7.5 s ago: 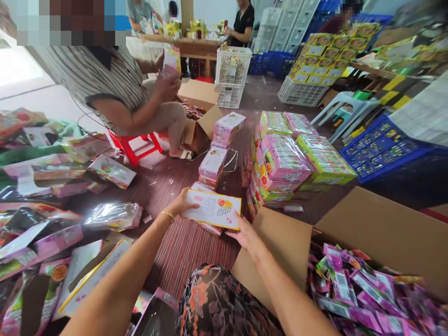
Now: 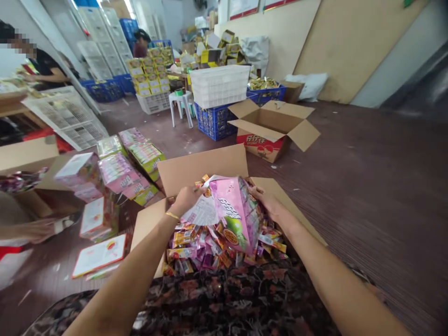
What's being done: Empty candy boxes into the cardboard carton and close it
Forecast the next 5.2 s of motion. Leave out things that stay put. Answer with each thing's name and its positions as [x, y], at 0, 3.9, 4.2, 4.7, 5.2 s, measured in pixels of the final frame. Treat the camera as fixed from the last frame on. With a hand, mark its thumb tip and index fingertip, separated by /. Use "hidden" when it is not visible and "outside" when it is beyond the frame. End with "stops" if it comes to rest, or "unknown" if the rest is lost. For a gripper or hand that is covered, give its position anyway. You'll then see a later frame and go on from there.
pink passion fruit candy box: [234, 214] [125, 293] hidden hidden hidden
pile of candy sachets: [217, 245] [217, 245] [217, 245] [219, 226] [222, 235]
right hand: [246, 190]/[250, 198] [191, 182]/[199, 185] [194, 193]/[196, 201] [200, 249]/[194, 225] [231, 250]/[227, 231]

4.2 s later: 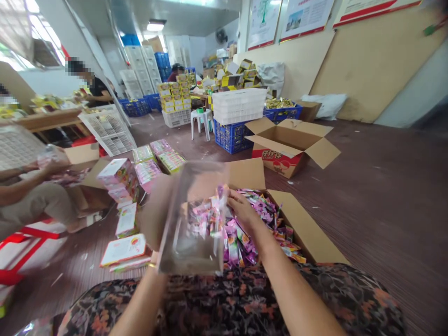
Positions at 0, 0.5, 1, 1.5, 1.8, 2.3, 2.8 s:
pile of candy sachets: [252, 233] [239, 229] [239, 239] [241, 233] [245, 236] [236, 235] [240, 240]
right hand: [222, 193]/[223, 201] [219, 249]/[214, 226] [249, 255]/[245, 236] [255, 240]/[255, 224] [255, 266]/[255, 238] [253, 268]/[248, 247] [226, 214]/[231, 210]

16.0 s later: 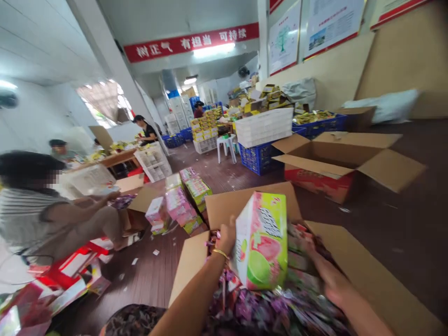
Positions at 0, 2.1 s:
green and pink guava candy box: [265, 241] [206, 278]

